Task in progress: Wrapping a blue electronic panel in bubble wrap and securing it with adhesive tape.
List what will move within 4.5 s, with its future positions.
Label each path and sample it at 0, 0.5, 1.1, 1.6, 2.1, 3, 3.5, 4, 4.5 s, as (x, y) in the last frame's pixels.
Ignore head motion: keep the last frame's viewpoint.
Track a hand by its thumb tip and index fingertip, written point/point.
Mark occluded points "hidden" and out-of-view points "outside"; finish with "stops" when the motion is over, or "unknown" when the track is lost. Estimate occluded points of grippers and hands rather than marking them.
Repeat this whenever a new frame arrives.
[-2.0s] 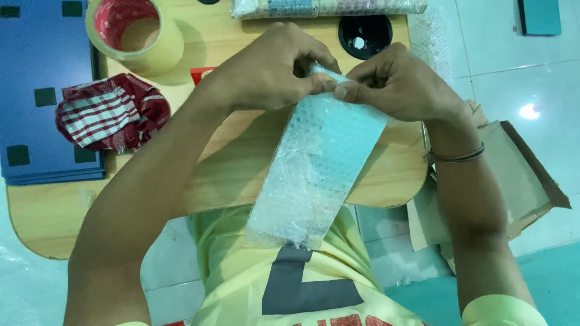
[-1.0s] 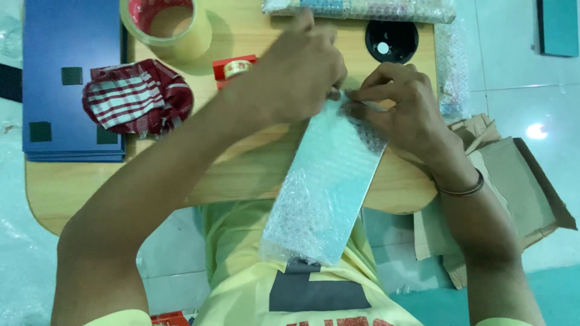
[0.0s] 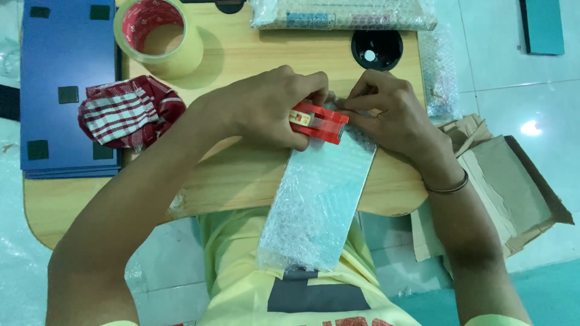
red tape dispenser: (315, 122) (307, 130) (307, 129) (310, 127) (312, 128) (310, 125) (309, 127) (279, 80) hidden
left hand: (301, 143)/(314, 106) (292, 148)/(313, 109) (297, 148)/(310, 113) (293, 147)/(306, 114) (295, 143)/(306, 112) (295, 144)/(307, 110) (295, 148)/(317, 109) (270, 105)/(275, 67) (334, 89)/(338, 57)
right hand: (344, 115)/(339, 106) (338, 128)/(332, 119) (331, 135)/(333, 134) (351, 137)/(354, 139) (348, 138)/(359, 151) (363, 135)/(361, 142) (348, 122)/(349, 73) (345, 124)/(348, 80) (349, 129)/(348, 88)

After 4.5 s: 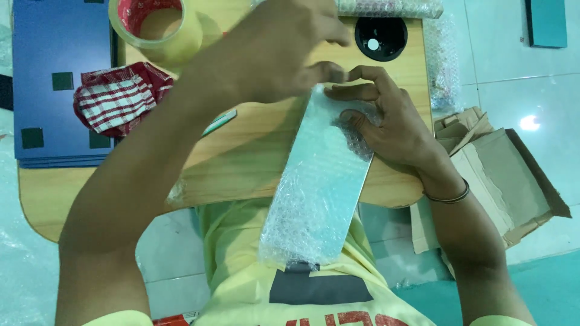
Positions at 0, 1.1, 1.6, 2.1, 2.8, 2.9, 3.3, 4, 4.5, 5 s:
left hand: (340, 75)/(346, 41) (329, 27)/(316, 41) (329, 131)/(330, 103) (328, 128)/(324, 107) (328, 128)/(325, 107) (329, 128)/(327, 109) (319, 127)/(329, 118) (315, 106)/(316, 107) (307, 116)/(315, 114) (300, 127)/(301, 117)
right hand: (353, 118)/(353, 75) (327, 130)/(389, 45) (329, 130)/(342, 91) (328, 133)/(348, 64) (329, 127)/(326, 94) (328, 126)/(328, 95) (332, 127)/(330, 99) (331, 130)/(328, 99) stops

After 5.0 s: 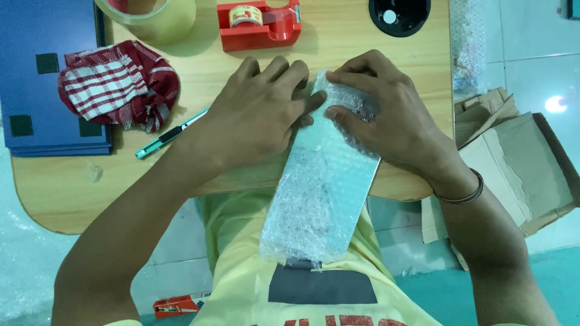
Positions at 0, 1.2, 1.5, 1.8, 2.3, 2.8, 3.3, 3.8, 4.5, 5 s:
red tape dispenser: (259, 25) (259, 25) (274, 25) (278, 23) (281, 22) (282, 16) (285, 14) (289, 14) (282, 29) (237, 22)
left hand: (301, 114)/(302, 103) (248, 48)/outside (260, 38)/outside (247, 23)/outside (230, 9)/outside (229, 8)/outside (232, 8)/outside (235, 11)/outside (269, 44)/outside (315, 86)/(318, 75)
right hand: (330, 114)/(330, 80) outside (278, 18)/(284, 1) (287, 21)/(300, 26) (314, 25)/(319, 32) (316, 22)/(324, 26) (316, 20)/(322, 24) (317, 21)/(323, 32) (328, 41)/(318, 31) (355, 77)/(324, 96)

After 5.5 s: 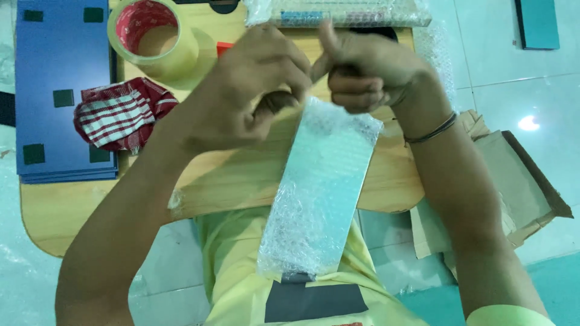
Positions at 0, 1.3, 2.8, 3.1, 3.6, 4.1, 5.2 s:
bubble-wrapped blue panel: (319, 188) (327, 182) (322, 190) (321, 191) (322, 192) (327, 176) (370, 146)
left hand: (289, 95)/(297, 96) (381, 101)/(382, 102) (345, 130)/(342, 137) (322, 141)/(340, 138) (312, 134)/(369, 121) (272, 180)/(274, 145) (311, 248)/(296, 215)
right hand: (334, 19)/(312, 79) (377, 141)/(384, 131) (371, 141)/(374, 119) (370, 142)/(374, 119) (362, 154)/(373, 120) (375, 137)/(384, 114) (446, 141)/(448, 131)

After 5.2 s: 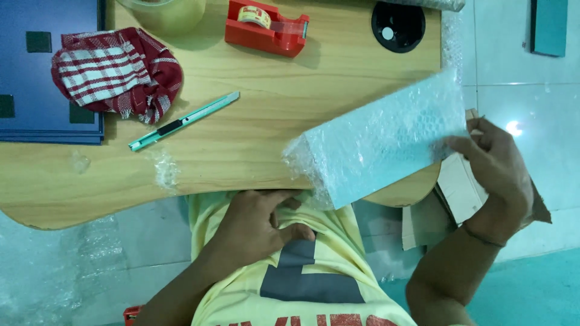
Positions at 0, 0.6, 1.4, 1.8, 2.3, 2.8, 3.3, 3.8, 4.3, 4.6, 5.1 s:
bubble-wrapped blue panel: (379, 139) (378, 157) (351, 155) (354, 148) (357, 131) (337, 149) (326, 159) (321, 163) (323, 163) (322, 163) (318, 176)
left hand: (317, 238)/(299, 201) (304, 206)/(306, 222) (268, 185)/(273, 194) (290, 155)/(278, 82) (342, 83)/(351, 85) (338, 66)/(357, 53) (330, 84)/(351, 67) (330, 89)/(347, 78) (340, 81)/(354, 68) (334, 89)/(343, 52) (333, 97)/(325, 71)
right hand: (455, 143)/(457, 132) (539, 120)/(544, 108) (296, 115)/(293, 100) (384, 94)/(373, 76) (409, 62)/(405, 80) (387, 74)/(376, 73) (413, 92)/(375, 90) (380, 109)/(367, 90) (377, 112)/(377, 70) (360, 117)/(350, 63) (344, 93)/(346, 86)

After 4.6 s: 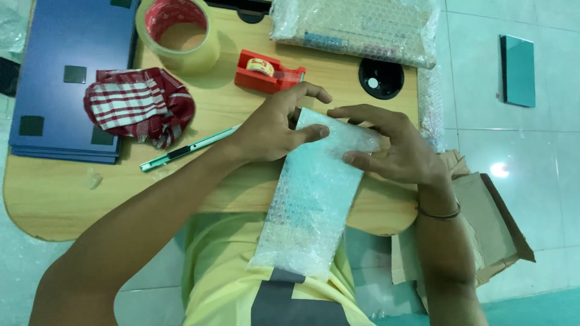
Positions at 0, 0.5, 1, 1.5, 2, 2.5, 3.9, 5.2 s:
bubble-wrapped blue panel: (313, 193) (308, 206) (310, 209) stops
red tape dispenser: (269, 73) (269, 73) (278, 74) (329, 116) (327, 137) (325, 138) (327, 136) (325, 142)
left hand: (321, 130)/(328, 101) (321, 136)/(314, 115) (272, 85)/(267, 27) (314, 142)/(333, 97) (315, 160)/(332, 124) (308, 156)/(333, 127) (309, 150)/(331, 124) (309, 153)/(329, 130)
right hand: (344, 153)/(334, 109) (330, 133)/(332, 127) (324, 139)/(331, 127) (329, 140)/(351, 107) (371, 112)/(367, 107) (348, 150)/(356, 148) (366, 143)/(367, 154) (438, 159)/(411, 165)

